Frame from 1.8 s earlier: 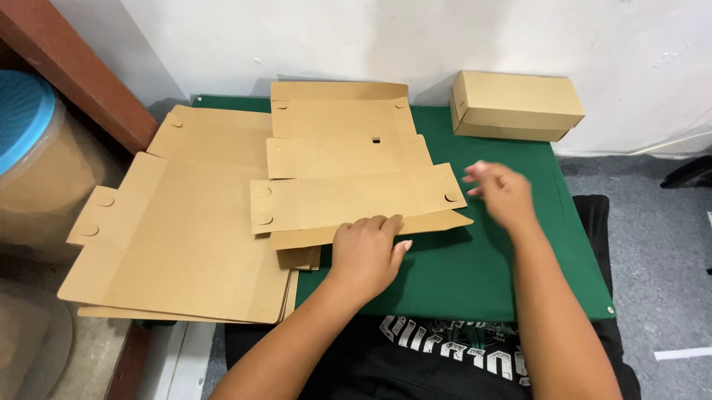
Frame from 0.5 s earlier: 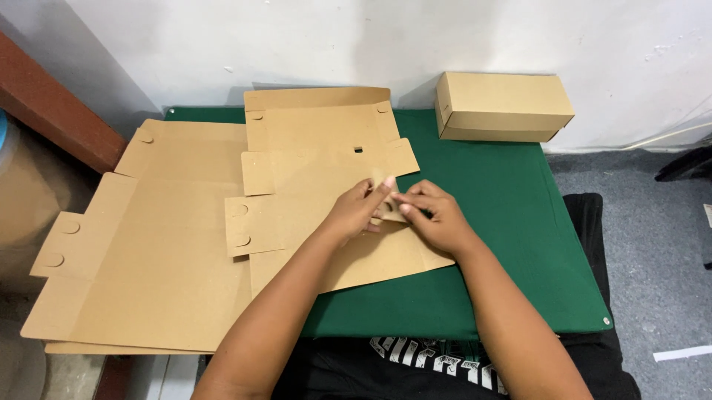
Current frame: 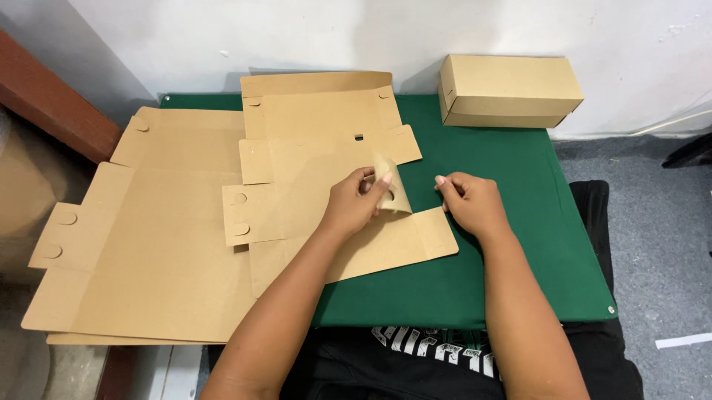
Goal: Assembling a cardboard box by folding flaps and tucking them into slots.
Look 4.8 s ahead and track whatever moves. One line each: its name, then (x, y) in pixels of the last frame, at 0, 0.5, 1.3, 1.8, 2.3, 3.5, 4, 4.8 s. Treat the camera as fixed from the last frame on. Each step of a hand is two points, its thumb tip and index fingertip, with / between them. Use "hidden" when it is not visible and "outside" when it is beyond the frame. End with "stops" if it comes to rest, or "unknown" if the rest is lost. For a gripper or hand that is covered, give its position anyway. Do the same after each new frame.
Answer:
brown die-cut cardboard box blank: (332, 176) (333, 177) (330, 176) (328, 176) (326, 174) (331, 165) (337, 160) (325, 153)
left hand: (384, 182)/(377, 177) (379, 172)/(382, 176) (423, 246)/(416, 215) (392, 220)/(399, 219) (385, 226)/(386, 235) (387, 203)/(379, 202) (388, 195)/(391, 201) (389, 193)/(391, 198)
right hand: (443, 181)/(440, 197) (451, 178)/(442, 170) (443, 179)/(432, 181) (444, 182)/(436, 183) (434, 191)/(430, 189) (417, 189)/(416, 197) (415, 187)/(415, 193) (413, 187)/(412, 187)

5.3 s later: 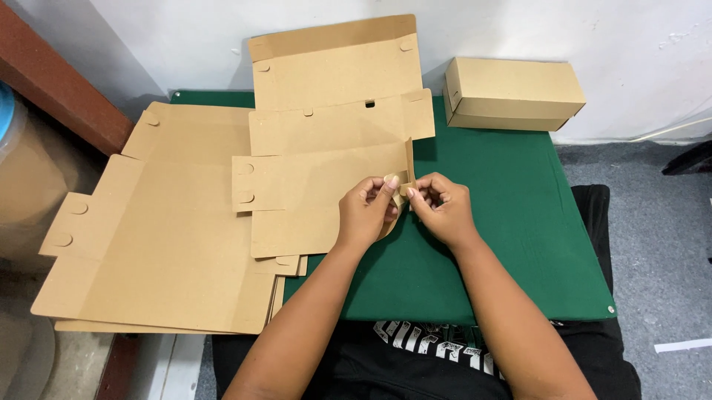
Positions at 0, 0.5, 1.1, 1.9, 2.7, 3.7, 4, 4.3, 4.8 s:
left hand: (391, 182)/(392, 188) (400, 185)/(397, 191) (404, 193)/(398, 185) (403, 193)/(398, 185) (402, 197)/(400, 181) (404, 206)/(395, 185) (413, 207)/(410, 187) (421, 207)/(409, 174) (403, 124)/(392, 112)
right hand: (411, 191)/(412, 192) (408, 190)/(412, 192) (411, 188)/(417, 192) (419, 188)/(415, 191) (412, 193)/(411, 194) (447, 140)/(442, 141) (444, 119)/(438, 118) (436, 123)/(432, 134) (419, 129)/(420, 150)

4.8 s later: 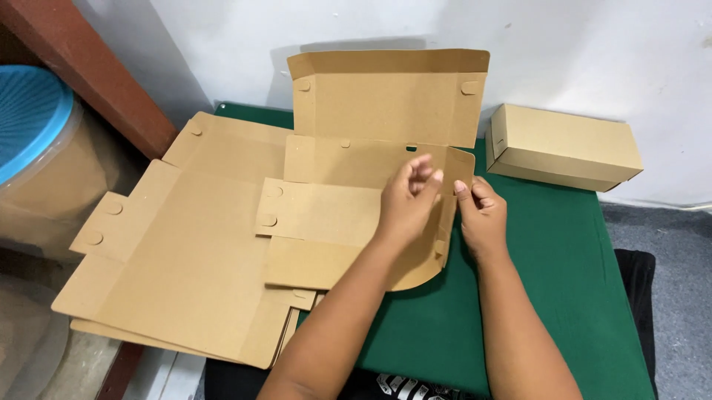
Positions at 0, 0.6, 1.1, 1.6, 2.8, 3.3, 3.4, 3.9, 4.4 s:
brown die-cut cardboard box blank: (373, 187) (391, 183) (395, 207) (398, 220) (394, 220) (391, 214) (388, 209) (374, 214) (371, 184)
left hand: (440, 177)/(429, 161) (418, 178)/(400, 137) (407, 224)/(444, 128) (398, 209)/(403, 157) (406, 208)/(397, 171) (402, 189)/(394, 174) (399, 187)/(390, 178) (377, 182)/(368, 178) (415, 167)/(403, 153)
right hand: (456, 183)/(455, 205) (485, 187)/(485, 174) (491, 216)/(502, 178) (470, 199)/(469, 170) (459, 199)/(471, 177) (461, 196)/(467, 181) (462, 193)/(466, 181) (468, 191)/(466, 191) (476, 184)/(474, 175)

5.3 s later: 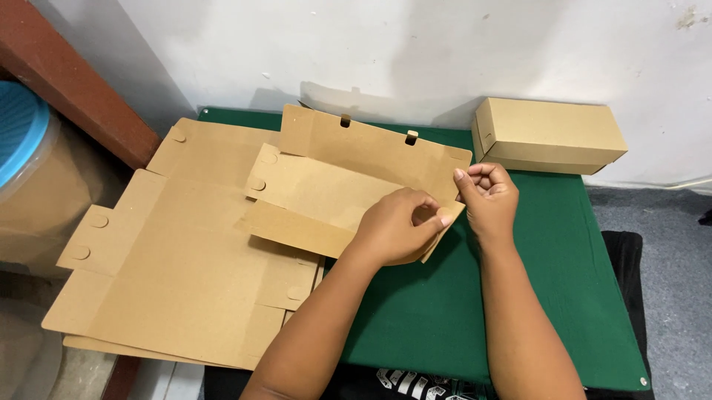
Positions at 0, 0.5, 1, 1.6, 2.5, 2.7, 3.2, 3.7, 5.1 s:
brown die-cut cardboard box blank: (362, 176) (377, 168) (355, 183) (333, 193) (352, 181) (350, 180) (348, 192) stops
left hand: (438, 223)/(433, 213) (451, 241)/(443, 222) (428, 182)/(415, 191) (408, 188)/(411, 172) (406, 171)/(411, 151) (419, 163)/(408, 155) (418, 139)/(418, 149) (410, 181)/(403, 158) (420, 187)/(422, 182)
right hand: (459, 173)/(471, 172) (472, 171)/(477, 174) (433, 199)/(437, 194) (421, 220)/(438, 234) (453, 177)/(452, 186) (439, 188)/(442, 188) (434, 197)/(438, 195) (451, 186)/(443, 175) (440, 175)/(450, 166)

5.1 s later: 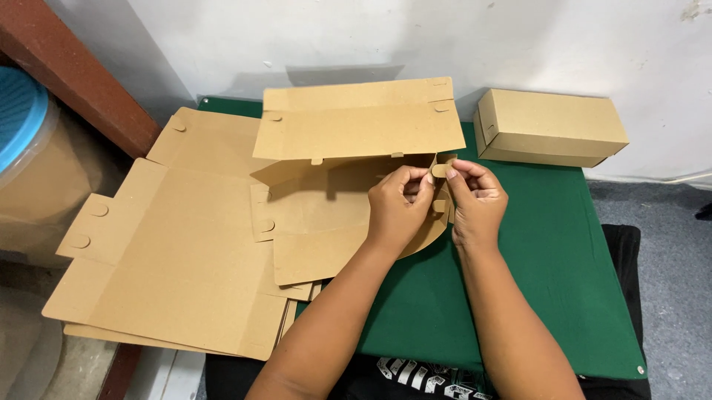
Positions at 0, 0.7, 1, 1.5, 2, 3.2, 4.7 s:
left hand: (426, 179)/(428, 174) (428, 184)/(426, 184) (430, 186)/(427, 185) (429, 185)/(425, 182) (430, 185)/(426, 184) (430, 187)/(433, 179) (416, 192)/(425, 167)
right hand: (446, 167)/(455, 160) (438, 176)/(451, 175) (441, 177)/(453, 176) (444, 175)/(452, 180) (438, 180)/(449, 187) (455, 174)/(452, 187) (450, 178)/(444, 171)

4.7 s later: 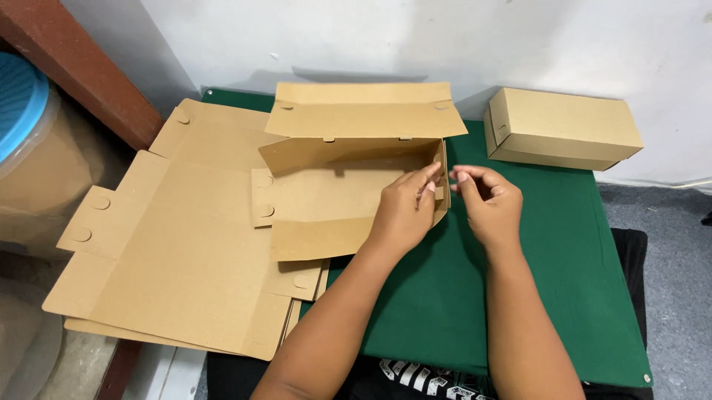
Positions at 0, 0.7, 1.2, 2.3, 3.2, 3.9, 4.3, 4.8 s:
brown die-cut cardboard box blank: (362, 164) (359, 165) (363, 166) (370, 169) (394, 177) (398, 177) stops
left hand: (429, 190)/(440, 164) (442, 196)/(438, 188) (449, 214)/(439, 203) (450, 208)/(450, 173) (439, 182)/(447, 145) (434, 211)/(445, 161) (430, 215)/(432, 163) (420, 176)/(423, 151)
right hand: (464, 176)/(458, 169) (453, 192)/(448, 188) (447, 180)/(447, 164) (460, 186)/(462, 162) (483, 185)/(481, 179) (485, 183)/(483, 178) (478, 185)/(482, 178) (496, 189)/(493, 179)

